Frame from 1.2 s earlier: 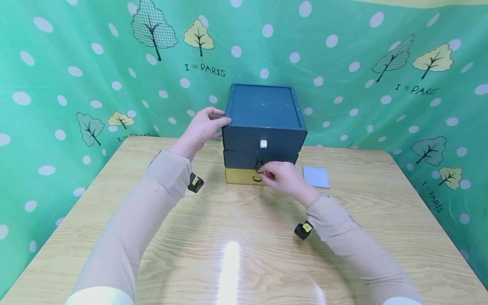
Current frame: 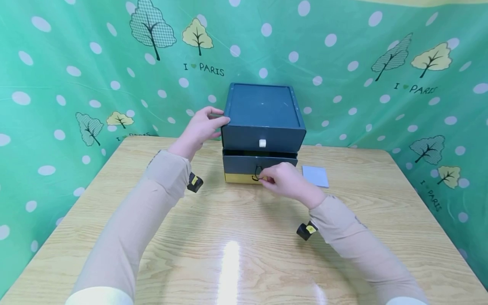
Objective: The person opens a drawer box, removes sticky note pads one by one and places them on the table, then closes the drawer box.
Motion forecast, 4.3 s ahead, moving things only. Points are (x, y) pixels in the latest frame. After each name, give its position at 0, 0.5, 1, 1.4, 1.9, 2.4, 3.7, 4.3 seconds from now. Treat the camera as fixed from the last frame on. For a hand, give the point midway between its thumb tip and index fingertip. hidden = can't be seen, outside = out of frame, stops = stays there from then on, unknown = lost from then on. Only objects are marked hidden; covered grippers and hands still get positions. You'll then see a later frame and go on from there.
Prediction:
dark blue drawer with black loop handle: (258, 164) (258, 166) (257, 170) (256, 177) (257, 182) (257, 186) (255, 192) (259, 193)
right hand: (257, 183) (256, 186) (257, 193) (256, 201) (258, 207) (258, 212) (265, 217) (254, 210)

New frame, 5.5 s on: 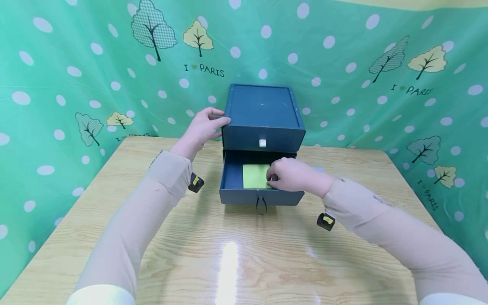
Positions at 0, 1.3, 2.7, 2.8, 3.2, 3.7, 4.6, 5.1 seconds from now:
green sticky note pad: (257, 176) (258, 176) (259, 175) (258, 173) (260, 172) (261, 164) (296, 158) (322, 155)
right hand: (265, 185) (266, 177) (265, 170) (265, 170) (268, 165) (271, 158) (299, 145) (327, 144)

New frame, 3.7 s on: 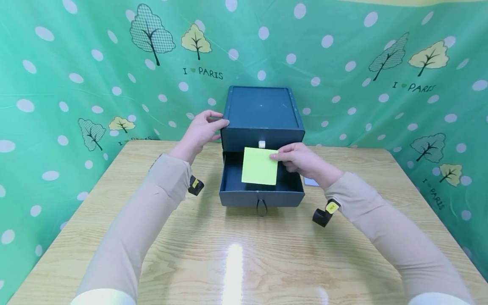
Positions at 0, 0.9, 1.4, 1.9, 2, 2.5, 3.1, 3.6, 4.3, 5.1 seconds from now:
green sticky note pad: (259, 166) (294, 158) (319, 154) (334, 162) (337, 164) (343, 174) (341, 176) (342, 176) (343, 177) (336, 176)
right hand: (270, 159) (298, 146) (327, 144) (350, 155) (351, 157) (352, 169) (351, 173) (350, 173) (352, 170) (337, 154)

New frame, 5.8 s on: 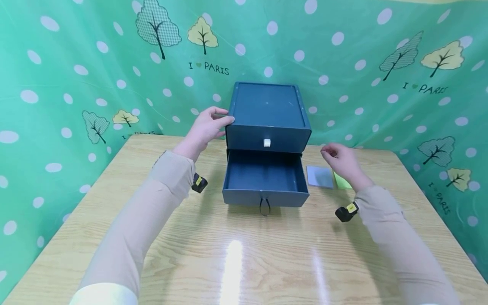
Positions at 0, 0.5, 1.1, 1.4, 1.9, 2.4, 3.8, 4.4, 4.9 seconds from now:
dark blue drawer with black loop handle: (265, 193) (265, 193) (265, 193) (265, 193) (265, 193) (265, 193) (264, 179) (264, 173) (264, 169)
right hand: (322, 151) (307, 155) (303, 189) (308, 195) (305, 199) (305, 199) (301, 183) (299, 175) (298, 169)

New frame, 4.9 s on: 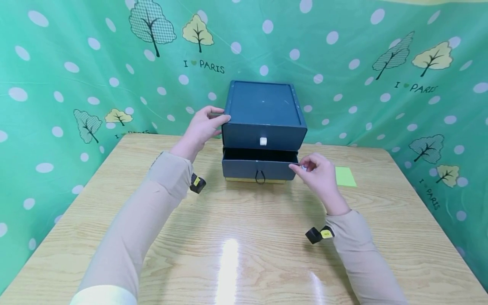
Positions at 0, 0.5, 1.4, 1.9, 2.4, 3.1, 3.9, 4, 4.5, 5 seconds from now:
right hand: (294, 167) (293, 162) (292, 157) (291, 157) (291, 163) (277, 179) (261, 181) (259, 180) (254, 183) (254, 185)

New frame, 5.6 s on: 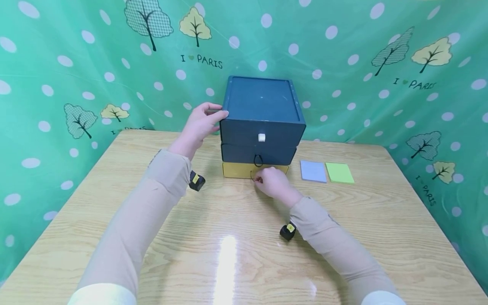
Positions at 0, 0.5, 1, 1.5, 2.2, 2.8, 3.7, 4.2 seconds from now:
yellow drawer with black loop handle: (254, 171) (254, 173) (254, 176) (254, 182) (254, 193) (254, 203) stops
right hand: (252, 183) (253, 186) (253, 191) (254, 199) (259, 209) (257, 221) (248, 223) (248, 200)

